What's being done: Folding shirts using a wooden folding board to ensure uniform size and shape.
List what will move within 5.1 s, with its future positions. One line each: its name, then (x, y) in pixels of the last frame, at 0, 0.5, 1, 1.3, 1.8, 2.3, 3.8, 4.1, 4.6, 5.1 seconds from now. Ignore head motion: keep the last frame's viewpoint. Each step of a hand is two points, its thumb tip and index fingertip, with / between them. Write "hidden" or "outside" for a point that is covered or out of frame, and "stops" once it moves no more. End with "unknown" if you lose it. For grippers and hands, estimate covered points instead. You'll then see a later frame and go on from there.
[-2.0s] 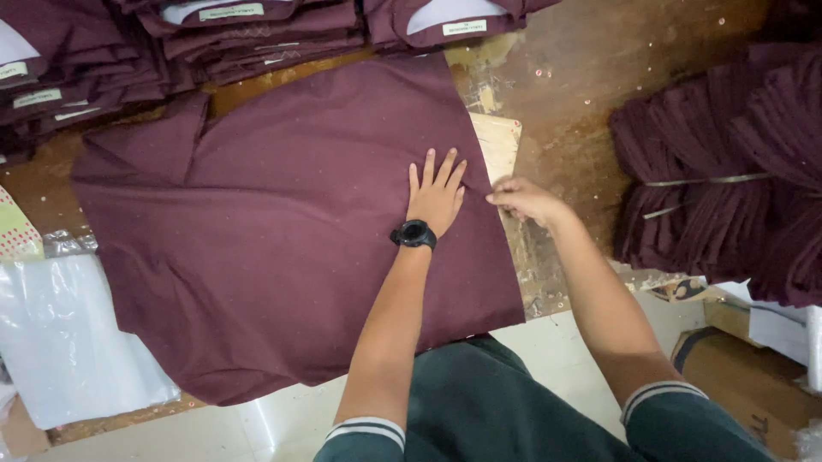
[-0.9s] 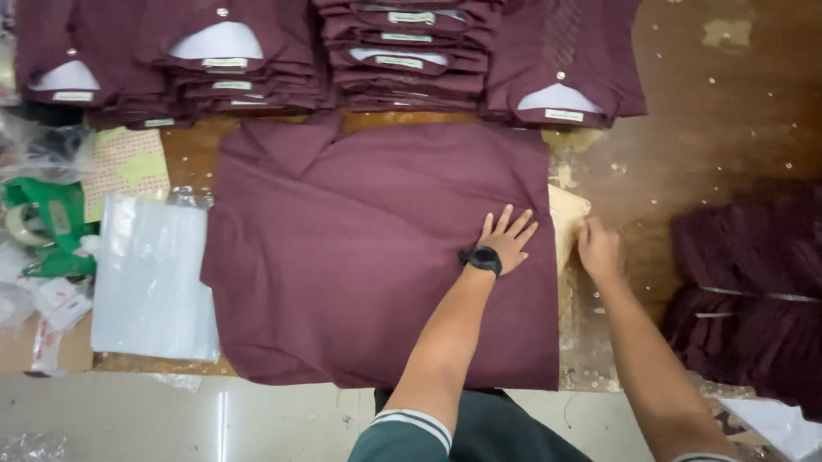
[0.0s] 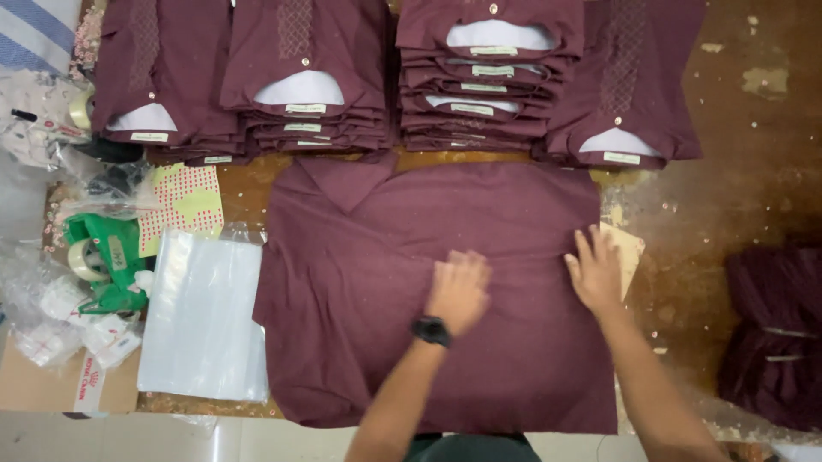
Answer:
wooden folding board: (625, 254) (625, 254) (625, 254) (625, 254) (625, 254) (625, 254) (625, 254) (624, 261) (668, 261) (525, 268)
left hand: (484, 295)/(487, 266) (586, 337)/(586, 299) (567, 309)/(577, 287) (583, 271)/(596, 246) (595, 265)/(605, 244) (599, 262)/(605, 240) (597, 262)/(618, 241) (572, 280)/(580, 257) (490, 260)/(497, 247) (317, 337)/(306, 316)
right hand: (568, 257)/(579, 231) (551, 227)/(560, 198) (574, 230)/(585, 209) (569, 285)/(582, 261) (566, 291)/(592, 264) (562, 295)/(593, 265) (592, 285)/(617, 260) (638, 285)/(635, 290) (726, 247)/(731, 252) (608, 270)/(607, 271)

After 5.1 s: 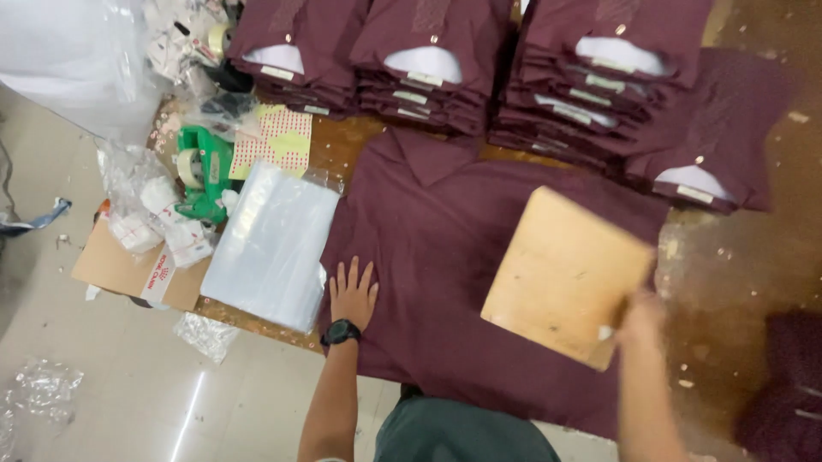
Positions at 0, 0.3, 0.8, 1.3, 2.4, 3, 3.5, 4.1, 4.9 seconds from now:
spread maroon shirt: (482, 285) (495, 281) (507, 275) (516, 264) stops
wooden folding board: (569, 277) (617, 296) (598, 274) (438, 225) (323, 181) stops
stack of clear plastic bags: (270, 246) (270, 246) (270, 246) (270, 246) (261, 262) (256, 257) (231, 244) (261, 249) (269, 256)
left hand: (375, 283)/(369, 262) (377, 257)/(374, 244) (398, 226)/(395, 206) (366, 254)/(360, 238) (299, 313)/(287, 296) (219, 248)/(212, 234) (184, 202)/(184, 194) (261, 234)/(260, 216) (238, 213)/(223, 196)
right hand: (652, 295)/(651, 296) (680, 319)/(683, 316) (662, 286)/(668, 286) (502, 229)/(503, 227) (425, 277)/(425, 259) (318, 243)/(319, 227) (276, 235)/(274, 208) (274, 232)/(272, 206) (280, 239)/(280, 210)

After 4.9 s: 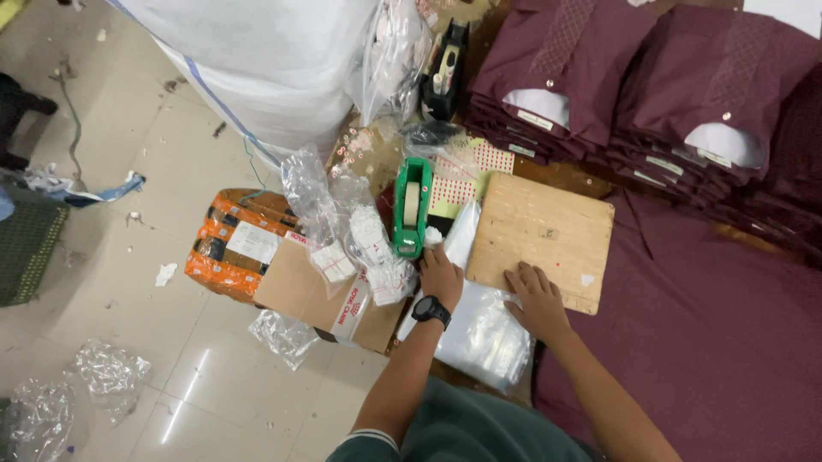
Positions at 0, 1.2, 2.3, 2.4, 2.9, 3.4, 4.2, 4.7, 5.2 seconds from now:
stack of clear plastic bags: (470, 311) (489, 310) (487, 314) (487, 314) (486, 314) (485, 315) (478, 315) stops
left hand: (452, 265)/(438, 245) (467, 270)/(454, 255) (471, 267)/(454, 253) (471, 266)/(454, 253) (470, 264)/(454, 253) (468, 267)/(449, 243) (499, 299)/(500, 272) stops

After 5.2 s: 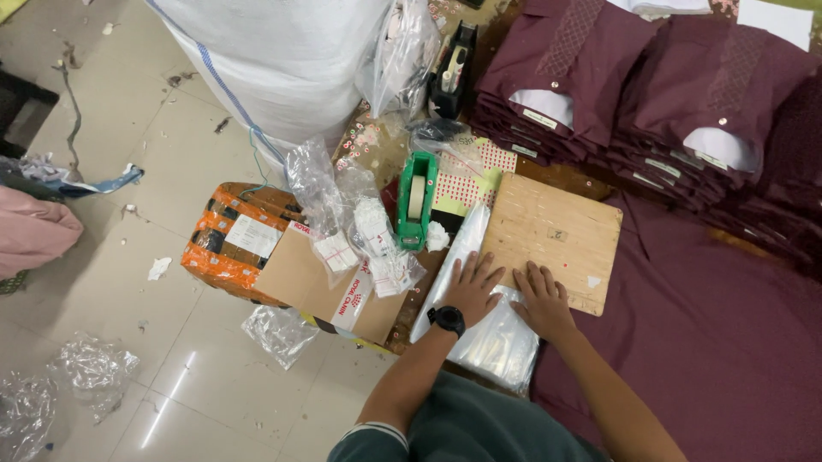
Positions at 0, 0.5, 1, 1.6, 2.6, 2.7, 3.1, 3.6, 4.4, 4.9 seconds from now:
left hand: (500, 294)/(504, 269) (500, 296)/(503, 270) (501, 296)/(503, 272) (519, 336)/(516, 307) (515, 345)/(506, 314) (515, 344)/(507, 313) (514, 344)/(506, 313) (517, 347)/(509, 315) (525, 334)/(515, 315) (519, 305)/(511, 297)
right hand: (513, 305)/(516, 272) (511, 305)/(516, 273) (512, 306)/(515, 273) (519, 311)/(516, 277) (511, 309)/(517, 278) (510, 309)/(516, 277) (511, 308)/(515, 277) (513, 310)/(518, 279) (519, 308)/(521, 278) (567, 141)/(569, 136)

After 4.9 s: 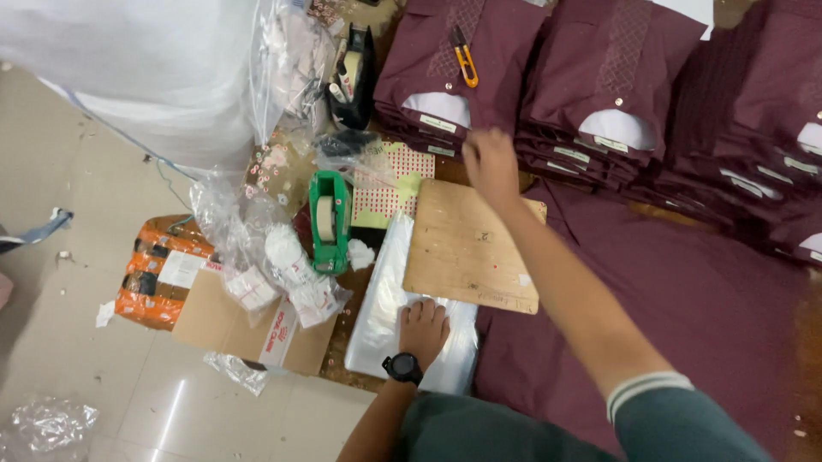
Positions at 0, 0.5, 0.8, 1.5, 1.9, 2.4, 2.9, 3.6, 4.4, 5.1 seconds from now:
spread maroon shirt: (649, 321) (649, 321) (649, 321) (649, 321) (687, 330) (718, 336) (758, 332) stops
orange and black thread snips: (464, 59) (486, 83) (598, 285) outside outside outside outside outside outside outside
left hand: (448, 320)/(439, 313) (450, 307)/(445, 308) (529, 334)/(526, 331) (804, 341)/(819, 337) (818, 340)/(819, 335) (814, 342)/(796, 333) outside outside/(817, 352) outside outside
right hand: (467, 150)/(468, 145) (484, 113)/(484, 102) (564, 288)/(572, 275) (819, 388)/outside (820, 372)/(819, 375) (818, 368)/(810, 370) outside outside outside outside

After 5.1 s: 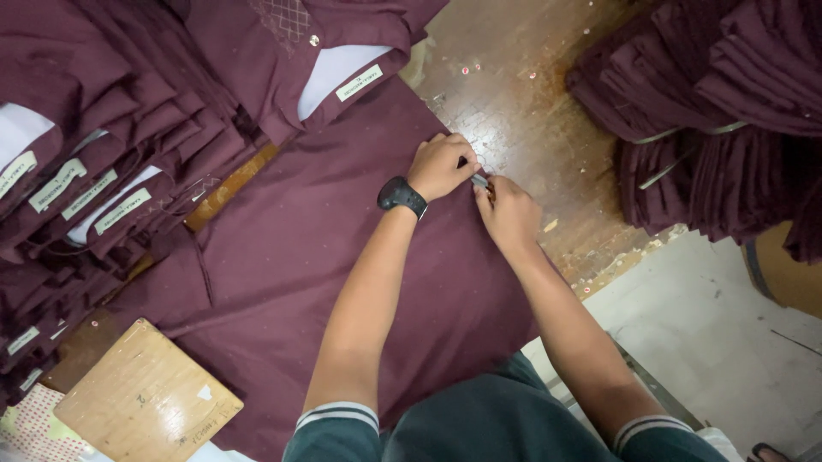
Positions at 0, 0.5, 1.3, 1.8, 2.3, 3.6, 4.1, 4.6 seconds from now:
orange and black thread snips: (487, 186) (488, 186) (495, 178) (491, 177) (485, 174) (490, 178) (498, 177) (492, 163)
left hand: (474, 165)/(473, 168) (475, 163)/(473, 166) (469, 156)/(465, 147) (472, 154)/(466, 154) (466, 153)/(465, 151) (442, 141)/(440, 116) (438, 146)/(440, 115) (456, 161)/(459, 151)
right hand: (477, 190)/(489, 183) (478, 191)/(489, 183) (477, 181)/(495, 168) (477, 183)/(489, 180) (475, 183)/(491, 172) (474, 183)/(489, 180) (478, 191)/(489, 186) (466, 180)/(468, 171)

